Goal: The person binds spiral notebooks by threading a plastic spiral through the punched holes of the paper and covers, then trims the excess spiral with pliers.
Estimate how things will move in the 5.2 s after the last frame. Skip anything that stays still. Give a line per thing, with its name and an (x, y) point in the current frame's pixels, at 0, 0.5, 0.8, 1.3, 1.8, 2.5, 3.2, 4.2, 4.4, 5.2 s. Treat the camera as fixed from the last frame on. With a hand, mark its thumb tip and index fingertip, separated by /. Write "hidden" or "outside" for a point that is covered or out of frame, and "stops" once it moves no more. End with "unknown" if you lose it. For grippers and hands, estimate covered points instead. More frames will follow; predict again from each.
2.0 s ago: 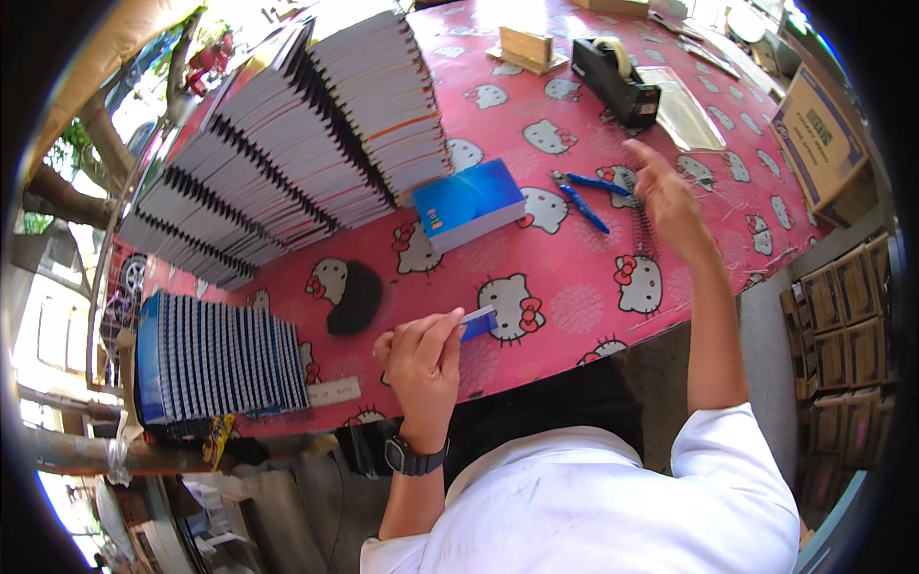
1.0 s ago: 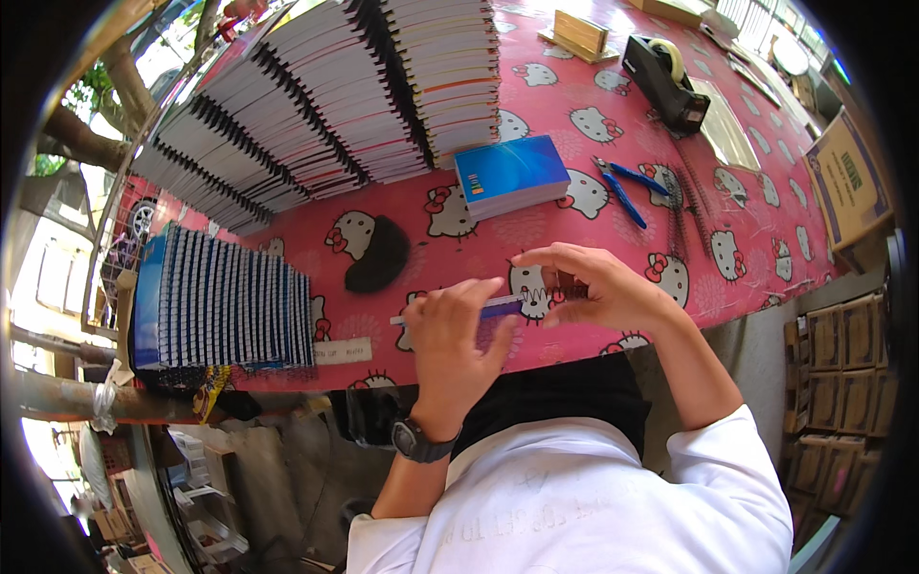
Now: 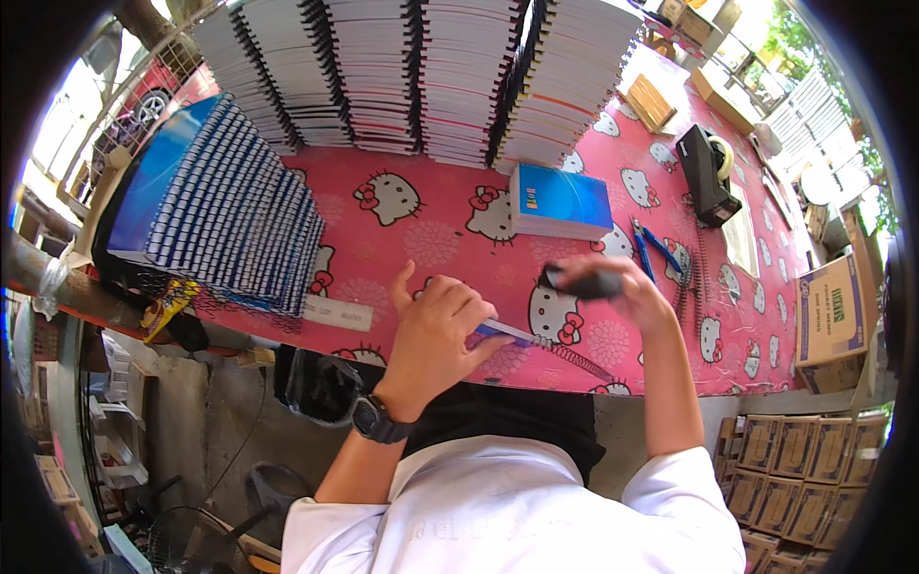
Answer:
blue-covered notebook: (485, 333) (484, 333) (484, 321) (479, 343) (479, 340) (500, 349) (492, 347) (466, 335) (443, 326) (480, 320)
black curved rubber pad: (586, 283) (573, 308) (550, 344) (548, 345) (545, 344) (569, 346) (570, 338) (512, 320) (505, 350) (515, 278)
black plastic spiral coil: (577, 359) (574, 363) (575, 368) (576, 377) (564, 373) (529, 345) (527, 346) (532, 363) (511, 355) (490, 314)
left hand: (506, 343)/(489, 319) (504, 339)/(487, 318) (503, 328)/(483, 309) (501, 351)/(481, 330) (496, 350)/(479, 329) (502, 351)/(514, 333) (507, 350)/(510, 338) (475, 344)/(470, 311) (470, 337)/(431, 283) (481, 322)/(463, 301)
right hand: (632, 284)/(561, 276) (597, 321)/(556, 289) (551, 387)/(545, 342) (594, 342)/(542, 331) (597, 348)/(536, 331) (585, 397)/(579, 320) (589, 388)/(580, 315) (539, 334)/(525, 307) (546, 362)/(513, 330) (473, 343)/(467, 292)

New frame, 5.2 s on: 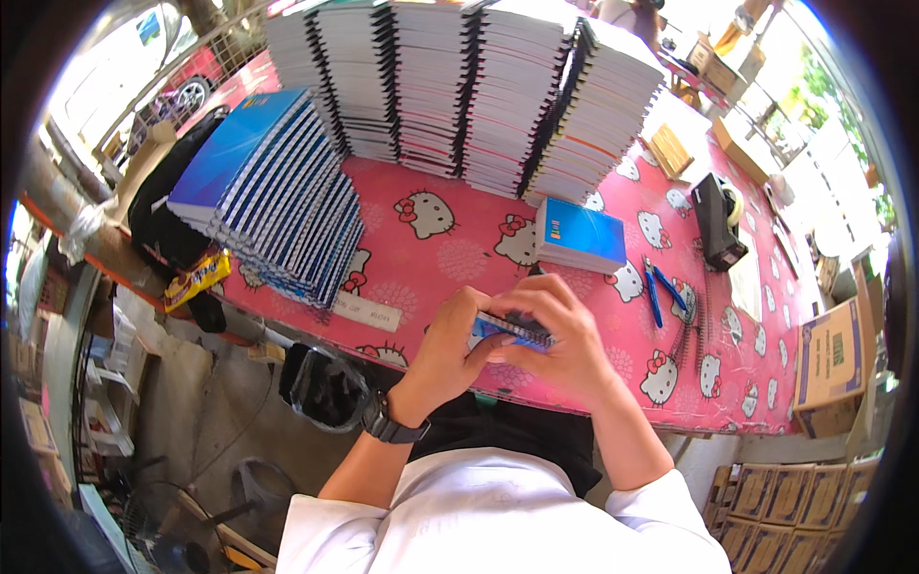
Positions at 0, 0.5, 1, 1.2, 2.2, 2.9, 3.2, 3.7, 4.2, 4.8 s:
blue-covered notebook: (505, 333) (482, 333) (446, 331) (401, 303) (241, 145) (227, 139) stops
blue-covered notebook: (583, 231) (583, 231) (583, 231) (583, 231) (583, 231) (583, 231) (596, 229) (612, 219) (555, 323) (575, 333)
black curved rubber pad: (533, 276) (533, 276) (533, 276) (533, 276) (533, 276) (543, 303) (461, 267) stops
black plastic spiral coil: (514, 329) (485, 324) (464, 325) (409, 295) (273, 155) (258, 144) stops
black plastic spiral coil: hidden hidden hidden hidden hidden hidden hidden hidden (703, 335) (682, 337)
left hand: (504, 336)/(492, 314) (483, 331)/(464, 309) (460, 336)/(441, 319) (427, 310)/(384, 261) (167, 156)/(207, 140) (521, 343)/(528, 308) (451, 302)/(453, 267) (472, 249)/(507, 253) (489, 331)/(496, 305) (515, 333)/(542, 323)
right hand: (498, 350)/(500, 302) (481, 341)/(485, 304) (456, 347)/(466, 317) (429, 305)/(435, 276) (295, 86)/(298, 86) (572, 262)/(576, 238) (571, 261)/(575, 239) (586, 255)/(590, 235) (556, 305)/(563, 293) (685, 299)/(698, 296)

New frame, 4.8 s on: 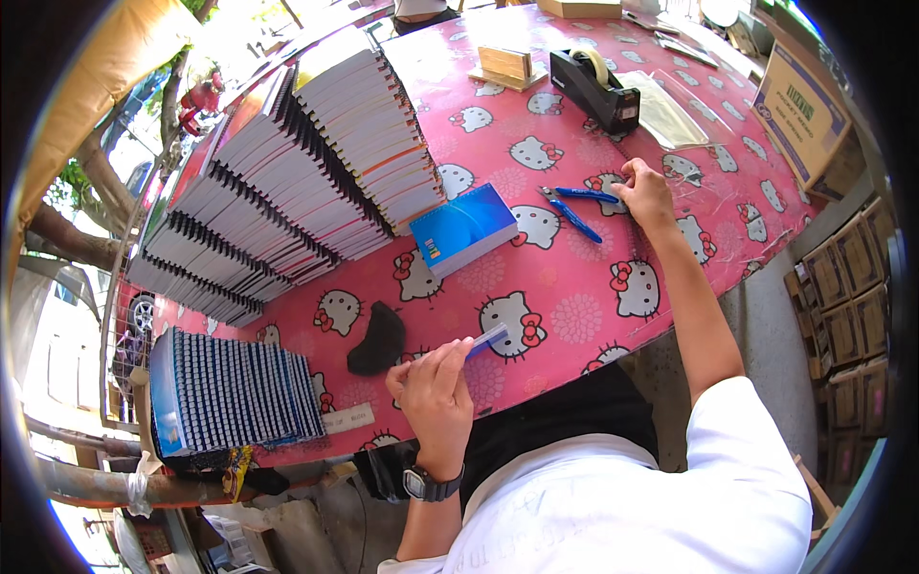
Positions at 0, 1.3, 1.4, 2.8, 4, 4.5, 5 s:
blue-covered notebook: (471, 349) (411, 387) (411, 387) (422, 386) (366, 420) (376, 417) (358, 424)
black curved rubber pad: (379, 340) (379, 340) (379, 340) (472, 319) (444, 351) (430, 363) (407, 334)
black plastic spiral coil: (635, 225) (501, 351) (501, 351) (515, 361) (484, 388) (454, 386) (419, 378)
left hand: (454, 362)/(466, 340) (458, 378)/(452, 365) (457, 378)/(452, 366) (479, 386)/(464, 374) (436, 384)/(382, 358) (440, 383)/(407, 374) (444, 371)/(410, 367)
right hand: (614, 185)/(625, 171) (506, 340)/(479, 343) (506, 340)/(479, 344) (474, 331)/(467, 296) (486, 358)/(462, 344) (453, 367)/(434, 350) (436, 378)/(409, 349)

